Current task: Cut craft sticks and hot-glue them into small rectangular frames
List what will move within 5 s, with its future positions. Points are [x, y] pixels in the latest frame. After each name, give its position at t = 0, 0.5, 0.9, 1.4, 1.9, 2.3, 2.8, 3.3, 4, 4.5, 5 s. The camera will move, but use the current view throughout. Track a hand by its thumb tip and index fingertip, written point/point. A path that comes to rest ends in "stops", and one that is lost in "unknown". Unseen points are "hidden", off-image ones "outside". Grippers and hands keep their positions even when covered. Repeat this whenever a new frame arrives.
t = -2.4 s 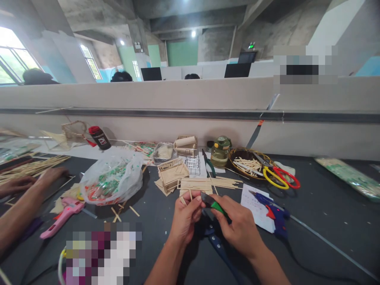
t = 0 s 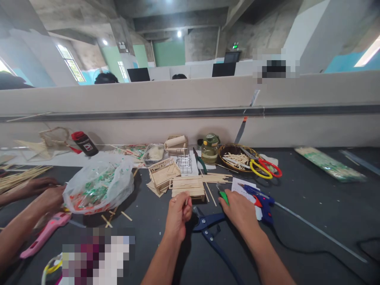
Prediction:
green utility knife: [224, 196] [220, 185] [226, 203] stops
bunch of cut craft sticks: [188, 203] [190, 207] [192, 204] [194, 210] [218, 191] [215, 193] [215, 195] [215, 195] [217, 195] [213, 198] [214, 203]
left hand: [189, 191]/[190, 204] [193, 191]/[197, 207] [186, 188]/[201, 206] [185, 190]/[200, 204] [186, 191]/[198, 196] [182, 190]/[194, 197] [185, 190]/[196, 198] [186, 190]/[197, 199] [204, 200]/[203, 196] [213, 205]/[215, 218] [203, 197]/[222, 215]
right hand: [222, 198]/[226, 199] [220, 186]/[221, 178] [202, 197]/[197, 198] [190, 214]/[186, 214] [218, 189]/[215, 190] [209, 195]/[209, 195] [211, 195]/[209, 196] [209, 195]/[207, 194] [215, 192]/[213, 191] [212, 194]/[208, 190] [215, 190]/[212, 192]

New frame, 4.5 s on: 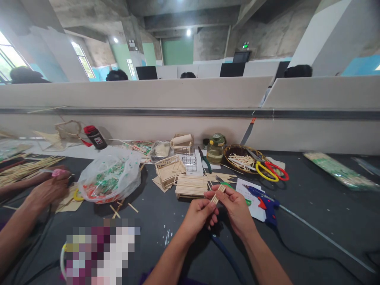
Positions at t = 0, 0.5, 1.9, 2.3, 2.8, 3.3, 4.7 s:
bunch of cut craft sticks: [217, 196] [219, 201] [168, 178] [172, 178] stops
left hand: [218, 202]/[219, 215] [208, 193]/[226, 212] [164, 175]/[171, 176] [173, 178]/[179, 179] [174, 179]/[180, 179] [175, 179]/[181, 179] [177, 179]/[184, 181]
right hand: [217, 191]/[213, 188] [221, 188]/[217, 190] [211, 180]/[209, 177] [210, 181]/[209, 177] [211, 182]/[209, 172] [207, 185]/[204, 179] [216, 180]/[215, 181]

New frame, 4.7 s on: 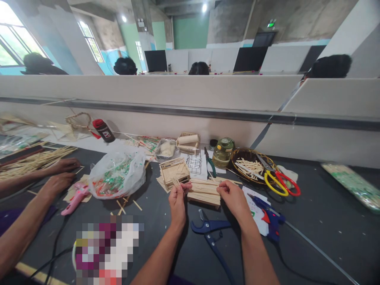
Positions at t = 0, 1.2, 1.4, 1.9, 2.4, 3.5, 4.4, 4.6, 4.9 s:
dark blue cutting pliers: [214, 237] [214, 237] [214, 237] [211, 237] [234, 266] outside stops
bunch of cut craft sticks: [177, 184] [177, 182] [177, 182] [175, 185] [197, 205] [202, 223] [198, 213] stops
left hand: [180, 186]/[187, 187] [181, 185]/[188, 187] [181, 185]/[188, 187] [180, 189]/[184, 189] [200, 213]/[203, 216] [200, 226]/[200, 231] [191, 216]/[194, 213] [191, 216]/[194, 212] [191, 216]/[194, 215]
right hand: [220, 189]/[219, 189] [221, 188]/[217, 185] [220, 186]/[218, 182] [207, 232]/[205, 217] [236, 273]/[226, 243] [208, 223]/[203, 223] [216, 227]/[210, 225] [216, 229]/[211, 229] [217, 230]/[214, 234]

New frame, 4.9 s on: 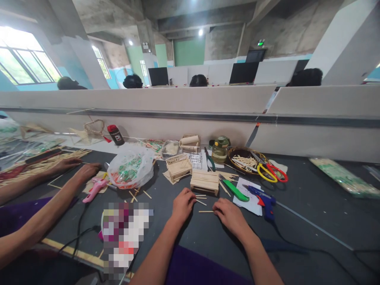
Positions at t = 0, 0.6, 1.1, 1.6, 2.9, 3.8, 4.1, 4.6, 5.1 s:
thin craft stick: [201, 203] [201, 202] [207, 207] [203, 206] [207, 206] [209, 205] [204, 206] [204, 206] [210, 205]
left hand: [194, 200]/[197, 200] [194, 201]/[195, 203] [200, 206]/[202, 208] [189, 191]/[192, 190] [206, 208]/[207, 207] [208, 210]/[209, 212] [193, 198]/[196, 198] [194, 204]/[198, 204] [207, 211]/[210, 214]
right hand: [217, 210]/[215, 214] [215, 213]/[213, 216] [218, 210]/[215, 210] [224, 194]/[221, 195] [210, 189]/[209, 191] [220, 206]/[218, 209] [222, 206]/[219, 207] [220, 208]/[217, 209] [216, 208]/[214, 211]

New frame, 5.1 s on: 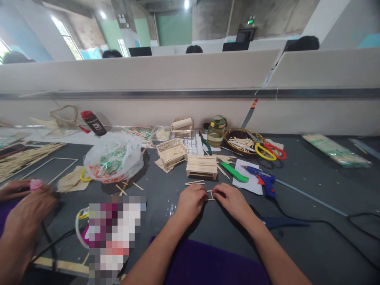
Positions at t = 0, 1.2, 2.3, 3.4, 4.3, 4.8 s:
left hand: [206, 198]/[209, 200] [207, 199]/[210, 200] [201, 195]/[208, 195] [213, 196]/[212, 199] [213, 196]/[210, 197] [209, 194]/[209, 192]
right hand: [216, 193]/[213, 196] [216, 192]/[216, 196] [215, 191]/[215, 194] [212, 193]/[214, 198] [214, 191]/[210, 196] [220, 184]/[224, 194]

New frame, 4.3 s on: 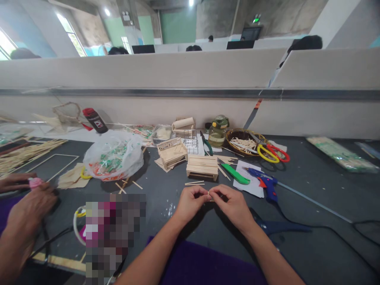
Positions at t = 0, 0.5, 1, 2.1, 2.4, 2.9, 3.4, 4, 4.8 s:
right hand: [214, 193]/[210, 198] [221, 185]/[224, 196] [218, 191]/[217, 196] [214, 195]/[217, 200] [215, 194]/[219, 201] [215, 195]/[219, 201] [218, 192]/[222, 201] [215, 195]/[217, 200] [216, 195]/[217, 199]

